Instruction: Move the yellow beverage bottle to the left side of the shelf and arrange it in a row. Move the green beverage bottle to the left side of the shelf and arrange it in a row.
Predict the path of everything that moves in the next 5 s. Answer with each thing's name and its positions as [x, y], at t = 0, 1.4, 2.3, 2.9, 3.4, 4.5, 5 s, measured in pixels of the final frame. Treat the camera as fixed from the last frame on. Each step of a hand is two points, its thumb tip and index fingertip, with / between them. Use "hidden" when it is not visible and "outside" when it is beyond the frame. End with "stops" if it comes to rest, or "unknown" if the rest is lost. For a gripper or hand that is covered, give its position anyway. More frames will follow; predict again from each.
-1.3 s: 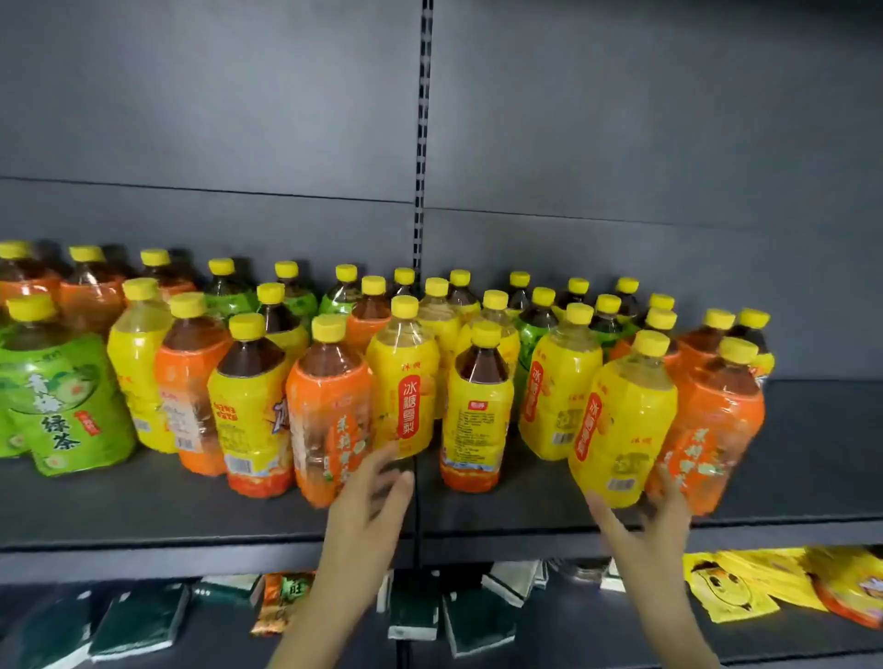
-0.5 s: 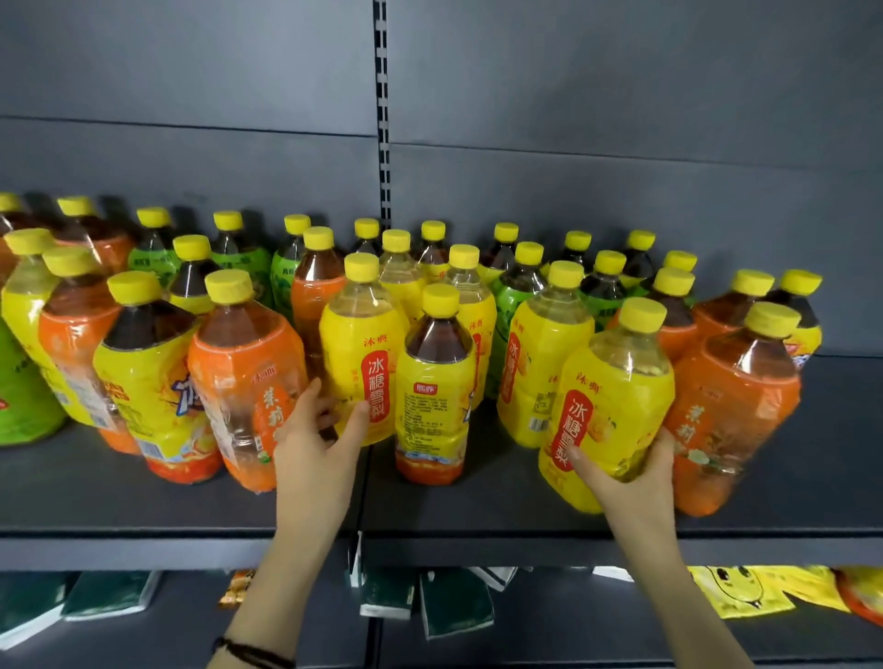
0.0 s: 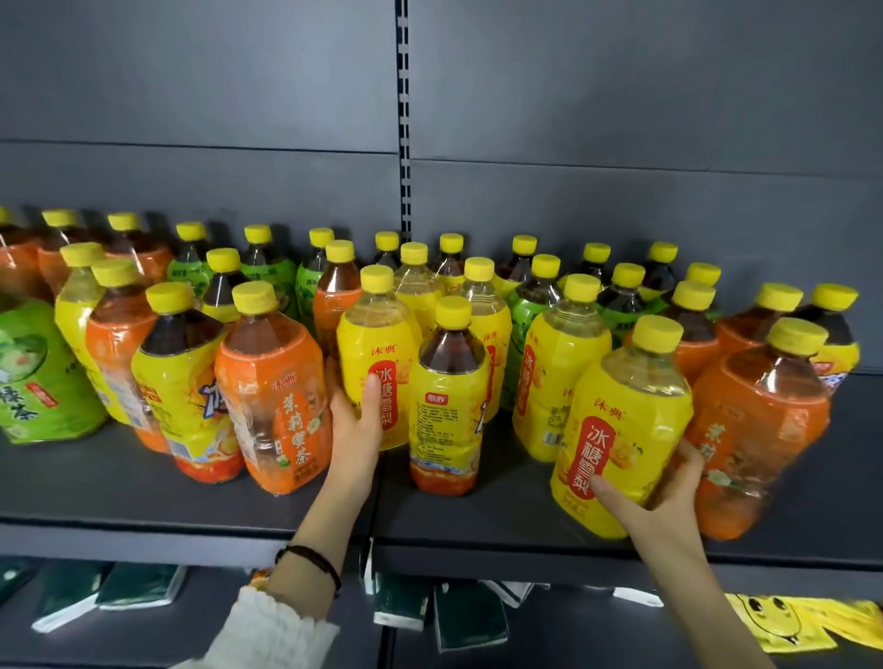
yellow pear drink bottle: [378, 361] [184, 479] outside outside outside outside outside
yellow pear drink bottle: [622, 432] [286, 511] outside outside outside outside outside
left hand: [376, 374]/[343, 356] [177, 505]/[162, 482] outside outside outside outside outside
right hand: [587, 481]/[655, 424] [219, 639]/[366, 472] outside outside outside outside outside/[17, 369]

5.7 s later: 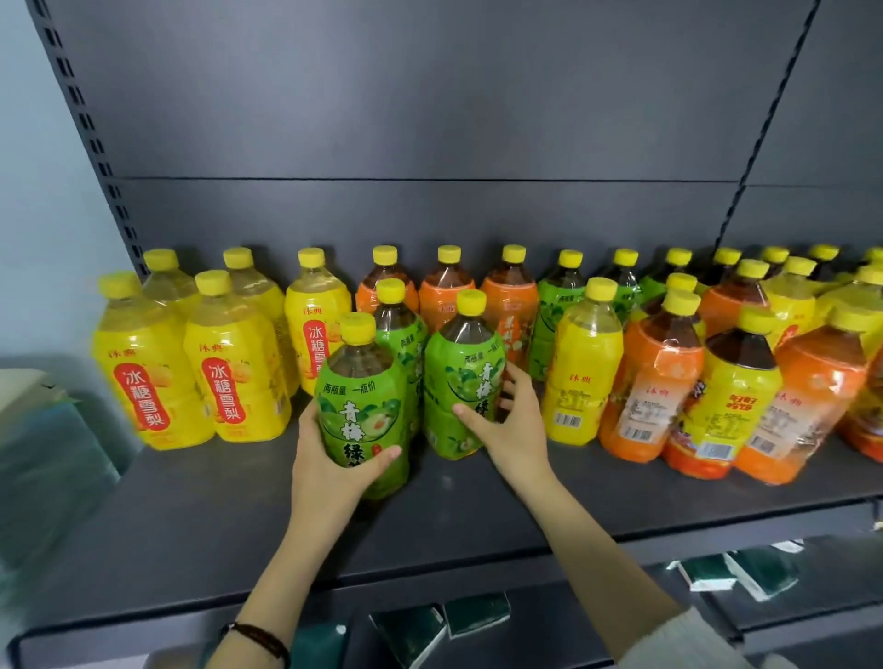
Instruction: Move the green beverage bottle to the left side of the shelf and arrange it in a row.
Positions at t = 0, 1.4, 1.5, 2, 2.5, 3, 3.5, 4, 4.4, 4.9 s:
green plum tea bottle: [363, 411] [416, 430] [411, 436] [359, 438] [338, 437] [357, 444] [459, 441] [514, 425] [559, 407] [631, 393]
green plum tea bottle: [464, 379] [465, 380] [465, 380] [465, 380] [423, 385] [421, 399] [590, 397] [582, 344] [569, 310] [569, 310]
yellow pear drink bottle: [582, 367] [522, 362] [492, 346] stops
orange jasmine tea bottle: [651, 382] [562, 350] [547, 349] [536, 345] stops
left hand: [399, 450]/[331, 390] [453, 476]/[376, 417] [446, 485]/[371, 422] [385, 479]/[316, 430] [377, 473]/[296, 420] [384, 486]/[329, 423] [475, 489]/[415, 422] [529, 463]/[471, 418] [574, 448]/[508, 395] [629, 427]/[574, 386]
right hand: [454, 405]/[502, 360] [543, 384]/[581, 357] [529, 382]/[567, 356] [482, 394]/[495, 368] [413, 417]/[445, 367] [411, 431]/[435, 371] [583, 416]/[601, 377] [583, 355]/[609, 337] [608, 366]/[625, 338] [603, 428]/[629, 360]

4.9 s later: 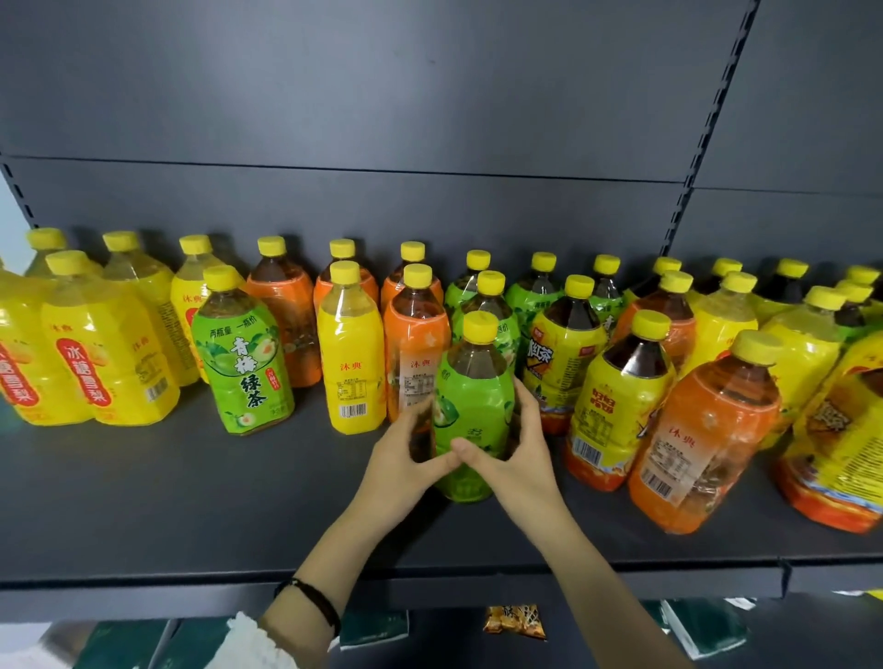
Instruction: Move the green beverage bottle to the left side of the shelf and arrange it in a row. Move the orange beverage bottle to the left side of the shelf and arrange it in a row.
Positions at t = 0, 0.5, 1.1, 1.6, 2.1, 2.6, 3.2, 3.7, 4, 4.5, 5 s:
green plum tea bottle: [473, 410] [501, 398] [492, 392] [487, 394] stops
orange jasmine tea bottle: [705, 437] [705, 437] [705, 437] [705, 437] [705, 437] [730, 439] [715, 483] [629, 454] [601, 443] [579, 436] [590, 448]
orange jasmine tea bottle: [660, 317] [660, 317] [660, 317] [660, 317] [660, 317] [660, 317] [660, 317] [660, 317] [652, 342] [691, 381] [715, 448]
left hand: [472, 448]/[444, 397] [382, 378]/[301, 336] [375, 392]/[318, 340] [384, 423]/[344, 392] [486, 457]/[445, 402] [486, 440]/[443, 404] [740, 554]/[651, 460] [692, 530]/[580, 439] [661, 506]/[558, 438] [647, 495]/[525, 431] [629, 492]/[545, 450]
right hand: [450, 446]/[500, 373] [467, 435]/[528, 371] [508, 419]/[519, 382] [471, 425]/[512, 383] [611, 465]/[632, 457] [683, 477]/[749, 413] [763, 533]/[693, 468] [678, 395]/[700, 358] [632, 367]/[682, 351] [689, 397]/[727, 373] [702, 486]/[723, 404]

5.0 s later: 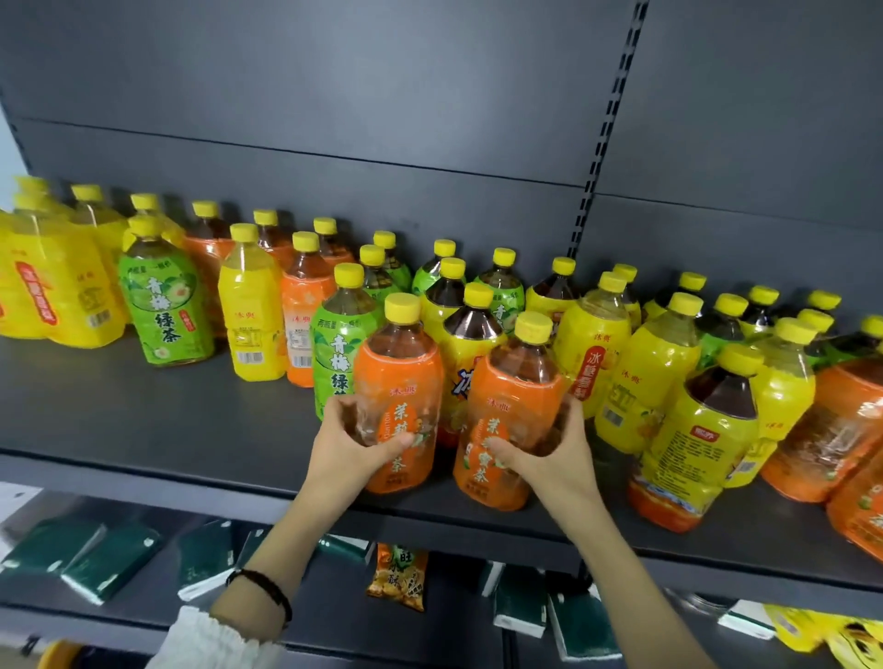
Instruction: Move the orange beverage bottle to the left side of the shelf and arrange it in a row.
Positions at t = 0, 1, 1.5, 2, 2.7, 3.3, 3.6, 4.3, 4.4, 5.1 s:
green plum tea bottle: [166, 297] [166, 297] [166, 297] [165, 288] [151, 329] [224, 347] stops
orange jasmine tea bottle: [397, 399] [41, 338] outside outside outside outside [4, 306] outside outside [74, 300]
orange jasmine tea bottle: [510, 415] [169, 355] [59, 318] [50, 322] [50, 322] [50, 322] [50, 322] [169, 293] [175, 289] [186, 250]
left hand: [415, 438]/[372, 401] [71, 385]/[89, 356] outside outside outside [50, 373]/outside [71, 364]/[38, 316] [48, 379]/[30, 329] [48, 379]/[31, 330] [130, 357]/[127, 320]
right hand: [482, 443]/[542, 382] [149, 385]/[231, 329] [57, 335]/[115, 310] [118, 269]/[202, 273] [118, 324]/[184, 312] [213, 340]/[275, 324] [92, 382]/[141, 344] [154, 324]/[216, 294] [164, 318]/[223, 290] [204, 388]/[234, 372]

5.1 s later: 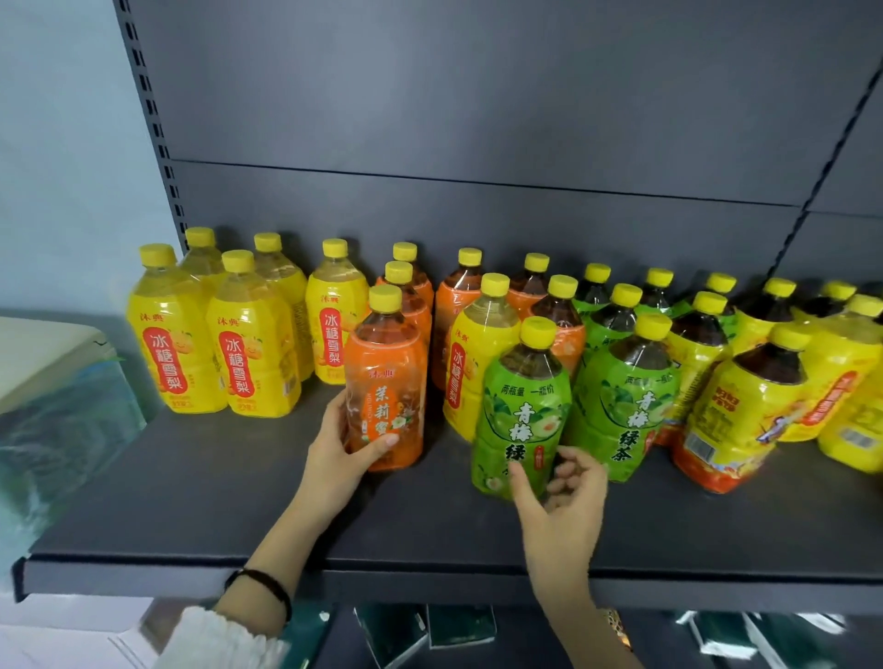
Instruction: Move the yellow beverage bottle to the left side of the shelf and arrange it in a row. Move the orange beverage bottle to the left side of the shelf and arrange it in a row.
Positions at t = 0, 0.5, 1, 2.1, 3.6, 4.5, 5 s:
green plum tea bottle: [521, 412] [559, 422] [637, 434] stops
yellow pear drink bottle: [479, 356] [479, 356] [491, 359] [503, 379] [470, 465] [314, 367] [323, 342]
orange jasmine tea bottle: [385, 383] [401, 383] [417, 384] [417, 384] [417, 384] [392, 382] [391, 380]
left hand: [399, 434]/[360, 387] [405, 436]/[361, 397] [513, 404]/[468, 363] [516, 416]/[443, 395] [475, 527]/[414, 477] [321, 418]/[284, 381] [328, 388]/[227, 350]
right hand: [508, 464]/[551, 445] [512, 453]/[599, 403] [590, 463]/[679, 415] [596, 470]/[677, 417] [484, 484]/[501, 431] [389, 424]/[432, 382] [396, 418]/[430, 384]

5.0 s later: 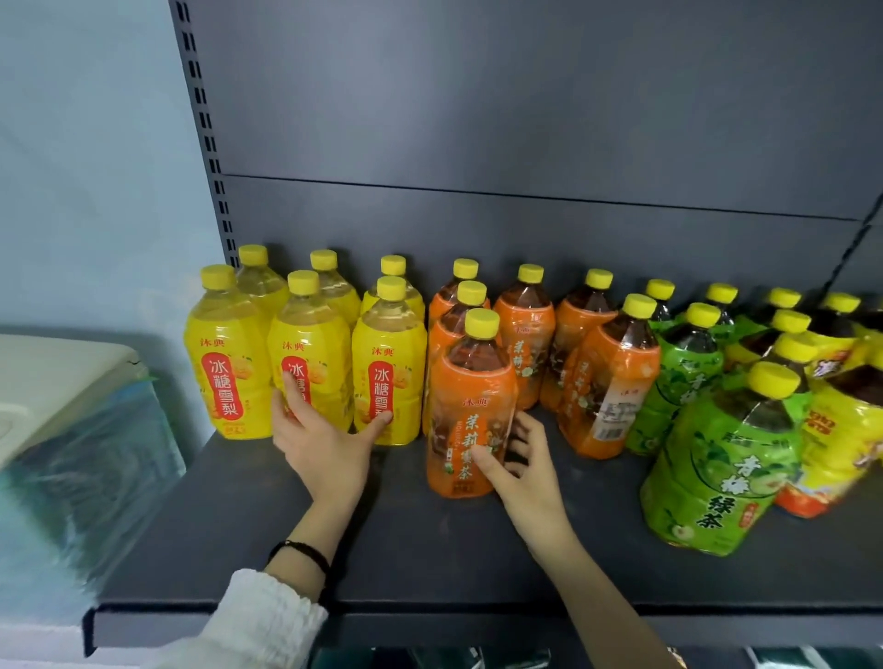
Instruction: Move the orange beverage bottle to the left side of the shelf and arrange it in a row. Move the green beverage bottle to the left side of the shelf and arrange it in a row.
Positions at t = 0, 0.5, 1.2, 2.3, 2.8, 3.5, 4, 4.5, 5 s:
green plum tea bottle: [724, 463] [724, 463] [724, 463] [724, 463] [724, 463] [727, 460] [713, 462] [736, 459] [698, 455]
orange jasmine tea bottle: [610, 381] [611, 379] [534, 377] stops
orange jasmine tea bottle: [472, 408] [474, 409] [475, 410] [614, 417] [602, 377] stops
orange jasmine tea bottle: [455, 324] [455, 324] [455, 324] [454, 369] stops
iced black tea bottle with yellow label: [835, 441] [835, 441] [835, 441] [835, 441] [835, 441] [835, 441] [835, 441] [847, 435] outside
left hand: [390, 413]/[287, 375] [465, 438]/[432, 405] [481, 451]/[444, 413] [473, 406]/[431, 374] [467, 406]/[427, 381] [487, 437]/[465, 415] [758, 532]/[671, 424] [806, 522]/[693, 432] [745, 512]/[679, 437]
right hand: [474, 446]/[504, 409] [588, 394]/[645, 392] [542, 400]/[570, 370] [586, 440]/[651, 411] [593, 407]/[644, 379] [705, 485]/[770, 464] [753, 506]/[757, 470] [818, 464]/[866, 414] outside

